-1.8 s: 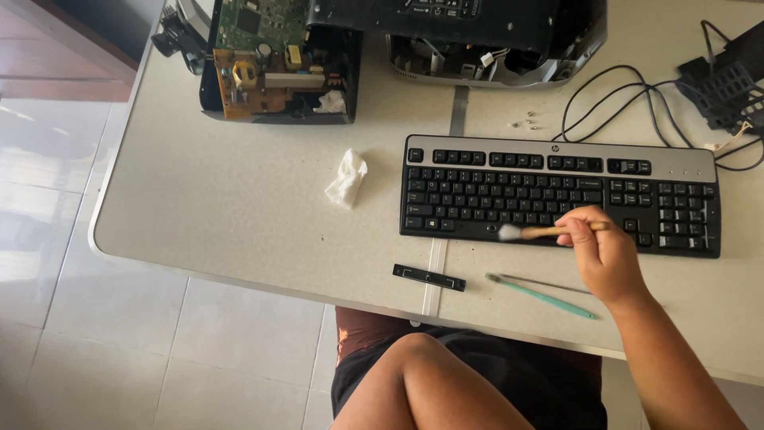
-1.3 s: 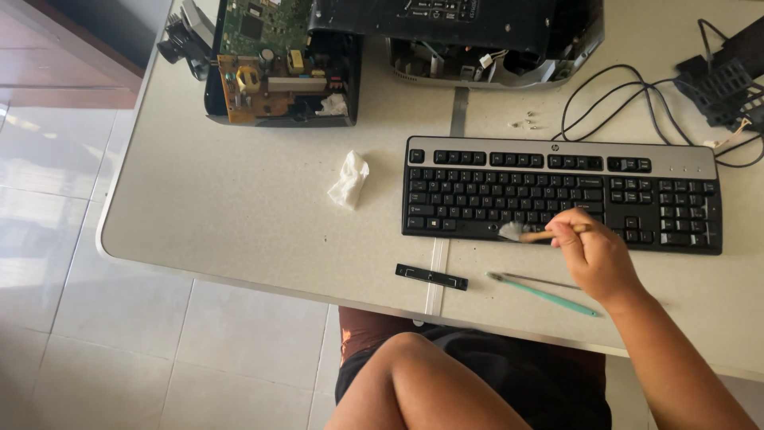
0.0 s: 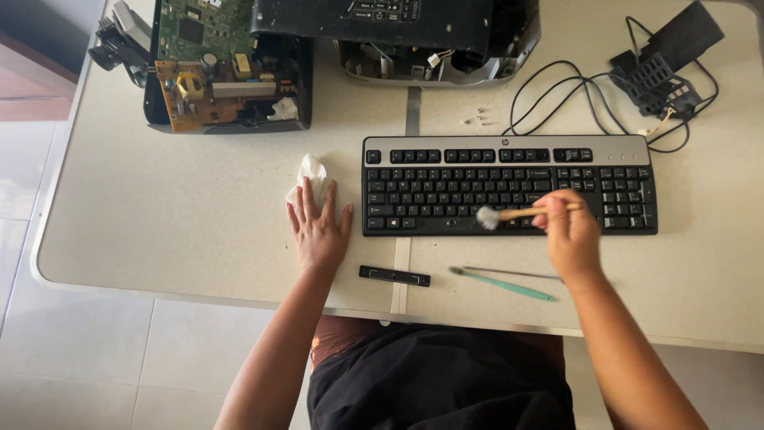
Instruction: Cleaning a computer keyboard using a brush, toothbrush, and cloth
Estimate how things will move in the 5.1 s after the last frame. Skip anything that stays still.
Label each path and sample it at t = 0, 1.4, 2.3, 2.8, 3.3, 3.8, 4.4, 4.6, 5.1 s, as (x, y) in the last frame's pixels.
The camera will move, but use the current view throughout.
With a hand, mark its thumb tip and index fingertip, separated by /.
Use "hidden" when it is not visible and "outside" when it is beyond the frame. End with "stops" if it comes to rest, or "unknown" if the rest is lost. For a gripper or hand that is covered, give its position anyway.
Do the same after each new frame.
wooden-handled brush: (528, 213) (584, 241) (596, 241) (617, 244) (610, 238) (607, 238) (667, 186) (650, 191) (643, 190)
crumpled white tissue: (310, 177) (311, 181) (377, 218) (535, 215) (452, 214) (364, 183) (373, 188) (360, 182) (509, 241)
black spacebar keycap: (394, 276) (394, 276) (394, 276) (394, 276) (394, 276) (394, 276) (394, 276) (394, 276) (452, 298)
left hand: (351, 207)/(333, 184) (318, 207)/(311, 179) (359, 243)/(384, 227) (512, 231)/(537, 215) (429, 230)/(456, 212) (361, 201)/(371, 181) (368, 205)/(374, 190) (356, 199)/(362, 185) (484, 258)/(502, 250)
right hand: (551, 198)/(536, 205) (624, 244)/(604, 242) (643, 244)/(615, 245) (666, 250)/(639, 248) (658, 241)/(631, 239) (660, 241)/(631, 239) (713, 204)/(683, 190) (696, 207)/(666, 195) (691, 205)/(661, 192)

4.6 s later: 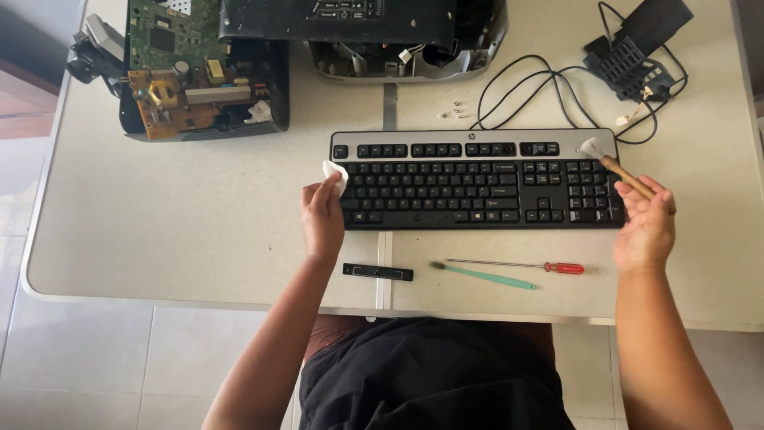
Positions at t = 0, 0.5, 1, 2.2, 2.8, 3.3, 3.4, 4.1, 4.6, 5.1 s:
wooden-handled brush: (625, 176) (617, 175) (526, 208) (466, 212) (468, 205) (489, 206) (460, 217) (401, 228) (444, 206) (456, 209)
crumpled white tissue: (335, 176) (484, 229) (298, 178) (308, 184) stops
black spacebar keycap: (377, 272) (424, 285) (410, 274) stops
left hand: (333, 191)/(338, 178) (461, 246)/(478, 237) (311, 198)/(320, 182) (331, 215)/(322, 196) (344, 219)/(324, 191) stops
right hand: (668, 191)/(643, 179) (661, 190)/(636, 176) (561, 203)/(547, 203) (478, 202)/(474, 205) (494, 194)/(483, 197) (515, 192)/(504, 196) (489, 203)/(477, 207) (409, 230)/(411, 226) (434, 197)/(443, 199) (451, 206)/(457, 205)

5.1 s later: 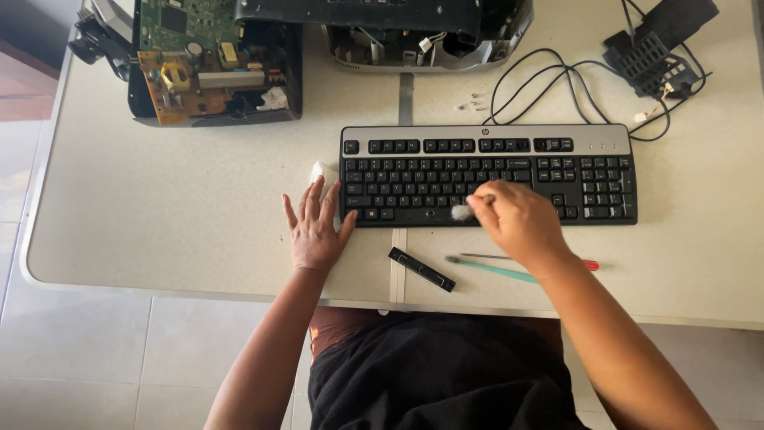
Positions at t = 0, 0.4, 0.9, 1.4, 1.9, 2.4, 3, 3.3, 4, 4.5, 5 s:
wooden-handled brush: (473, 207) (465, 208) (487, 202) (504, 200) (479, 208) (453, 212) (424, 214) (439, 214) (479, 212) (499, 206) (459, 231)
right hand: (468, 204)/(474, 203) (460, 204)/(467, 202) (484, 197)/(489, 198) (506, 191)/(510, 196) (484, 202)/(483, 202) (473, 205)/(462, 206) (433, 215)/(426, 213) (437, 221)/(436, 216) (504, 206)/(494, 205) (525, 196)/(512, 199) (471, 231)/(468, 227)

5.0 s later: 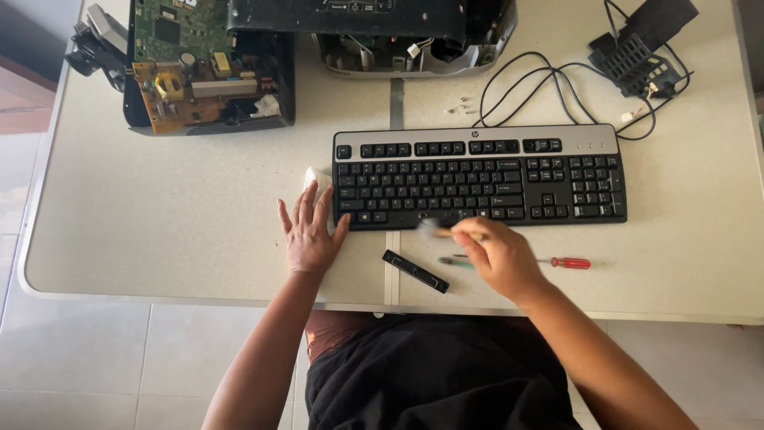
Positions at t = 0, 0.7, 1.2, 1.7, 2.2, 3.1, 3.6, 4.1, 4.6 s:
wooden-handled brush: (451, 233) (474, 233) (483, 207) (436, 221) (450, 213) (441, 219) (447, 210) (462, 207) (451, 212)
right hand: (463, 232)/(460, 229) (483, 242)/(480, 234) (506, 199)/(493, 200) (441, 220)/(440, 219) (454, 214)/(456, 212) (454, 215)/(451, 211) (444, 210)/(446, 212) (455, 211)/(457, 207) (456, 216)/(456, 217)

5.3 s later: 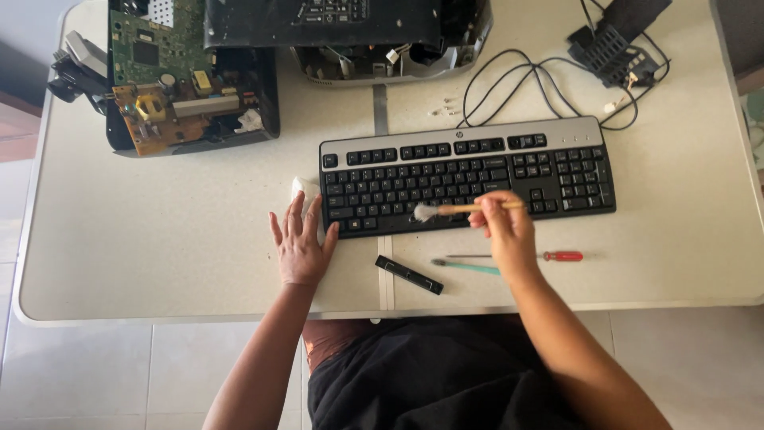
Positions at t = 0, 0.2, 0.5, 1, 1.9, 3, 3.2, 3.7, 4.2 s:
wooden-handled brush: (469, 208) (486, 211) (436, 219) (443, 225) (457, 227) (475, 211) (472, 211) (468, 221) (448, 222)
right hand: (488, 203)/(481, 204) (502, 201)/(495, 204) (446, 216)/(442, 216) (447, 226)/(448, 226) (455, 231)/(453, 227) (478, 211)/(476, 210) (484, 204)/(476, 203) (479, 220)/(471, 217) (465, 218)/(455, 217)

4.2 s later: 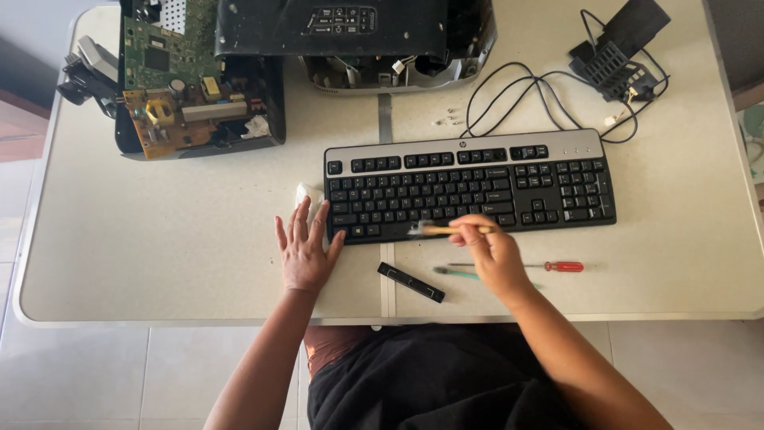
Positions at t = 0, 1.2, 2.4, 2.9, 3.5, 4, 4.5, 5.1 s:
wooden-handled brush: (451, 229) (435, 226) (453, 235) (457, 221) (443, 237) (465, 231) stops
right hand: (468, 226)/(459, 224) (438, 228)/(440, 228) (469, 223)/(463, 226) (477, 216)/(469, 218) (447, 250)/(444, 241) (462, 236)/(461, 231) (467, 220)/(465, 223) (477, 223)/(472, 224)

